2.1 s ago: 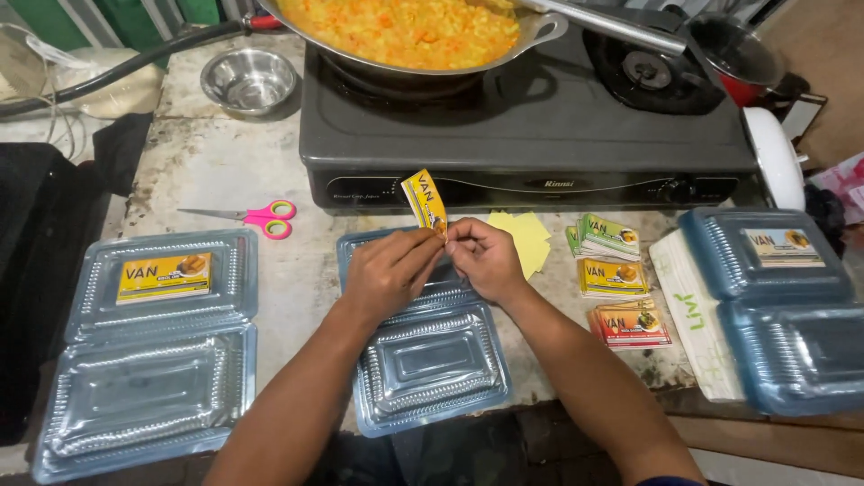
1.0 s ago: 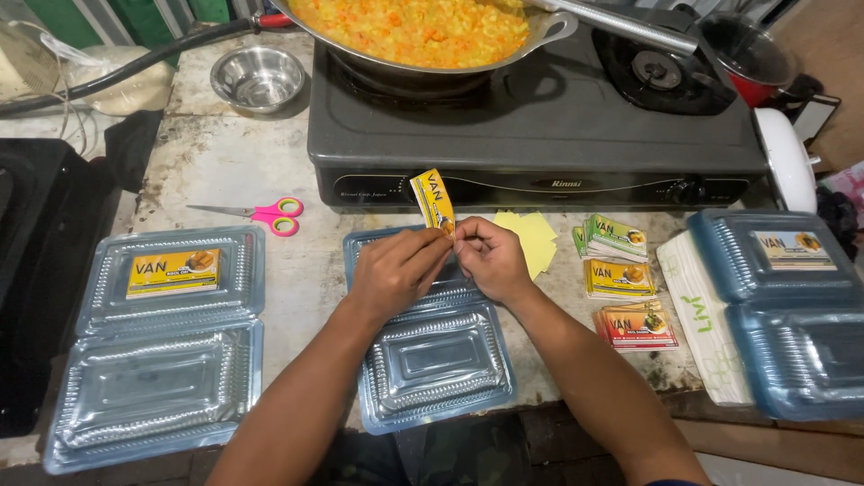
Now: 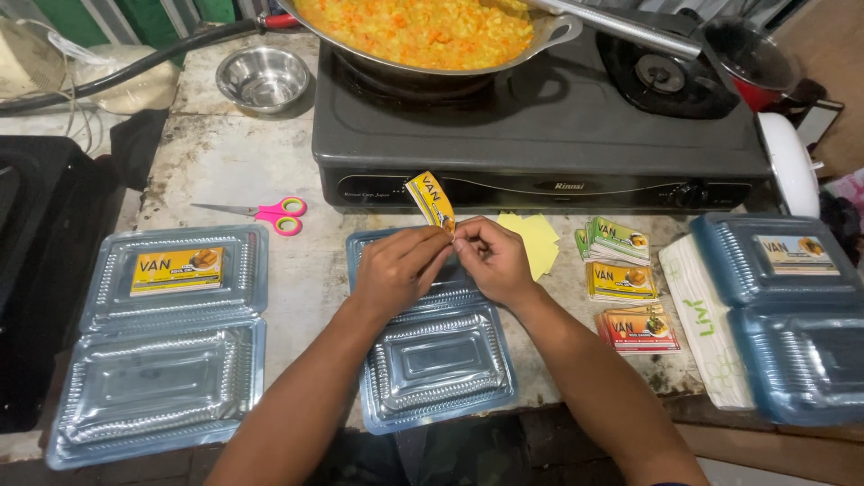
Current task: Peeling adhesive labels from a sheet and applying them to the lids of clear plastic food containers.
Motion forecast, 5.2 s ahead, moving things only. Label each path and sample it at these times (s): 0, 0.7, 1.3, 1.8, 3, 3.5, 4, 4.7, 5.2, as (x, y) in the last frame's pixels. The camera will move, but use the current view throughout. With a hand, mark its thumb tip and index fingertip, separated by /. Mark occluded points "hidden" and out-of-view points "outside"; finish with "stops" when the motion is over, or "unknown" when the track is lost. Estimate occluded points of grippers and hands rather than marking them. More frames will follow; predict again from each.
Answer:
yellow VAN sticker label: (431, 201) (438, 214) (414, 244) (437, 247) (427, 263) stops
pale yellow sticker backing paper: hidden (460, 244) (536, 245) stops
left hand: (449, 245)/(453, 240) (438, 252)/(438, 258) (401, 244)/(398, 247) (437, 253)/(438, 254) (403, 278)/(389, 250) (401, 275)/(383, 251) (400, 276)/(384, 251) (417, 286)/(388, 248) (402, 288)/(373, 236)
right hand: (458, 239)/(457, 241) (472, 244)/(478, 244) (567, 210)/(572, 230) (441, 288)/(455, 252) (448, 282)/(456, 241) (445, 275)/(455, 247) (445, 278)/(451, 249) (435, 288)/(452, 248) (454, 284)/(463, 239)

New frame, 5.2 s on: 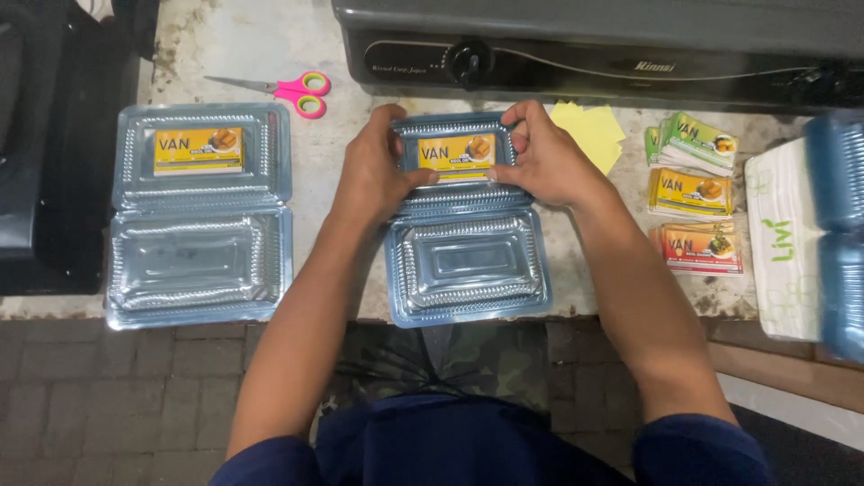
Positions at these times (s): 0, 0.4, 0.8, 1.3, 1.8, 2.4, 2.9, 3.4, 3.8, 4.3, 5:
left hand: (434, 180)/(403, 118) (460, 169)/(399, 100) (426, 156)/(381, 109) (441, 150)/(393, 107) (448, 142)/(399, 116) (417, 132)/(395, 115) (422, 142)/(399, 115) (403, 128)/(390, 112) (407, 133)/(394, 115) (396, 130)/(379, 125) (369, 126)/(367, 115)
right hand: (491, 180)/(507, 127) (462, 167)/(501, 107) (491, 159)/(522, 102) (467, 147)/(507, 101) (463, 140)/(501, 112) (495, 155)/(510, 122) (489, 165)/(509, 121) (491, 147)/(516, 109) (491, 149)/(512, 116) stops

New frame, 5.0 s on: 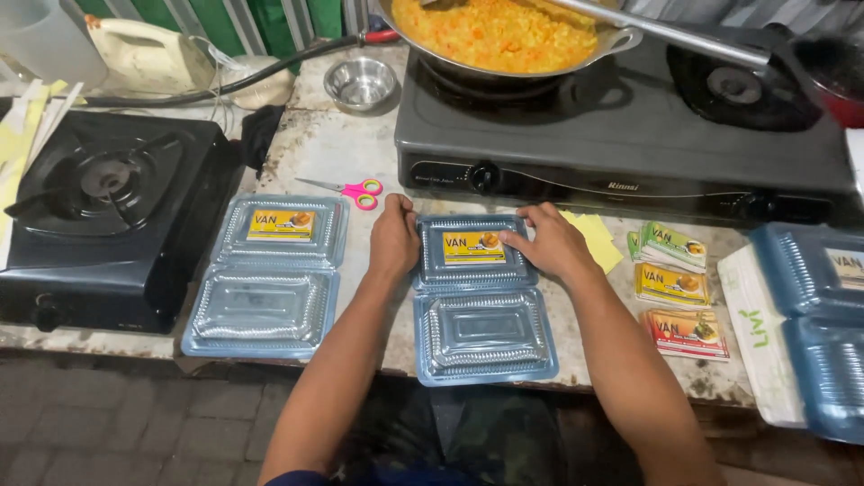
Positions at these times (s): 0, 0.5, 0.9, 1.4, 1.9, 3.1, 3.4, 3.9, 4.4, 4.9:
yellow VAN sticker label: (474, 247) (474, 239) (467, 240) (477, 237) (473, 243) (472, 264) (477, 265) (340, 221) (272, 218) (279, 222)
clear plastic clamshell container: (479, 293) (473, 283) (463, 278) (474, 277) (463, 273) (464, 282) (468, 282) (334, 260) (271, 268) (271, 269)
stack of plain clear plastic containers: (479, 297) (479, 297) (463, 284) (472, 284) (461, 277) (464, 285) stops
left hand: (409, 217)/(409, 210) (407, 196)/(401, 195) (398, 192)/(391, 188) (414, 197)/(422, 208) (412, 195)/(415, 212) (421, 214)/(423, 250) (403, 217)/(421, 258) (229, 172)/(267, 205) (196, 194)/(199, 200) (333, 291)/(299, 250)
right hand: (501, 240)/(518, 218) (506, 227)/(518, 203) (516, 267)/(504, 258) (532, 251)/(527, 254) (579, 223)/(525, 235) (511, 235)/(494, 231) (498, 241)/(488, 235) (503, 243)/(488, 233) (509, 247)/(488, 235) (515, 244)/(492, 233)

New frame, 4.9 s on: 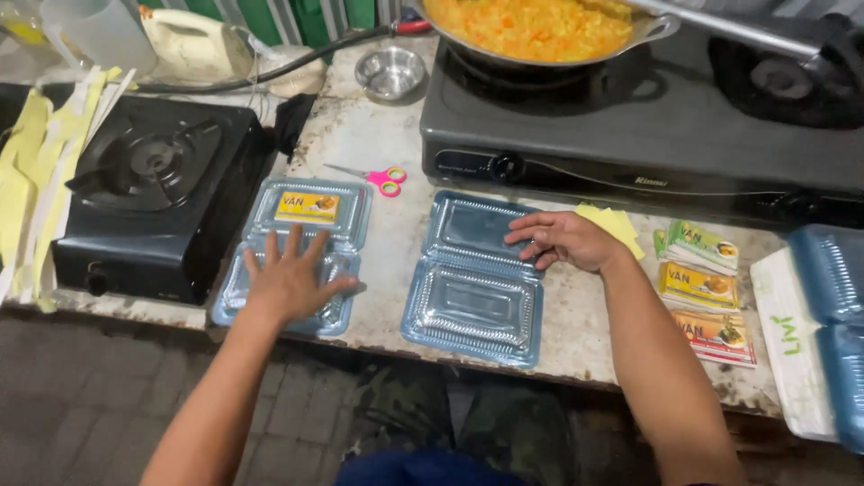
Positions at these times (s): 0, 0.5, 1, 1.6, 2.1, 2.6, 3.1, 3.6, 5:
yellow VAN sticker label: (306, 207) (305, 166) (318, 138) stops
clear plastic clamshell container: (297, 251) (292, 205) (304, 176) (312, 173) stops
stack of labeled clear plastic containers: (296, 257) (292, 211) (305, 181) (312, 175) stops
pink-handled scissors: (374, 177) (376, 156) stops
yellow VAN sticker label: (699, 285) (699, 285) (699, 285) (692, 278) (682, 284) (691, 276) (511, 206) (502, 211) (500, 183)
left hand: (354, 273)/(324, 233) (346, 222)/(322, 191) (393, 173)/(374, 148) (484, 218)/(475, 215) (486, 211)/(472, 221) (486, 203)/(475, 211) (494, 205)/(501, 192) (492, 204)/(492, 176) (502, 215)/(503, 213)
right hand: (533, 236)/(511, 224) (534, 235)/(513, 224) (530, 237)/(516, 236) (672, 247)/(698, 248) (662, 272)/(688, 280) (698, 250)/(715, 256) (485, 219)/(496, 230) (527, 214)/(530, 206) (507, 226)/(508, 225)

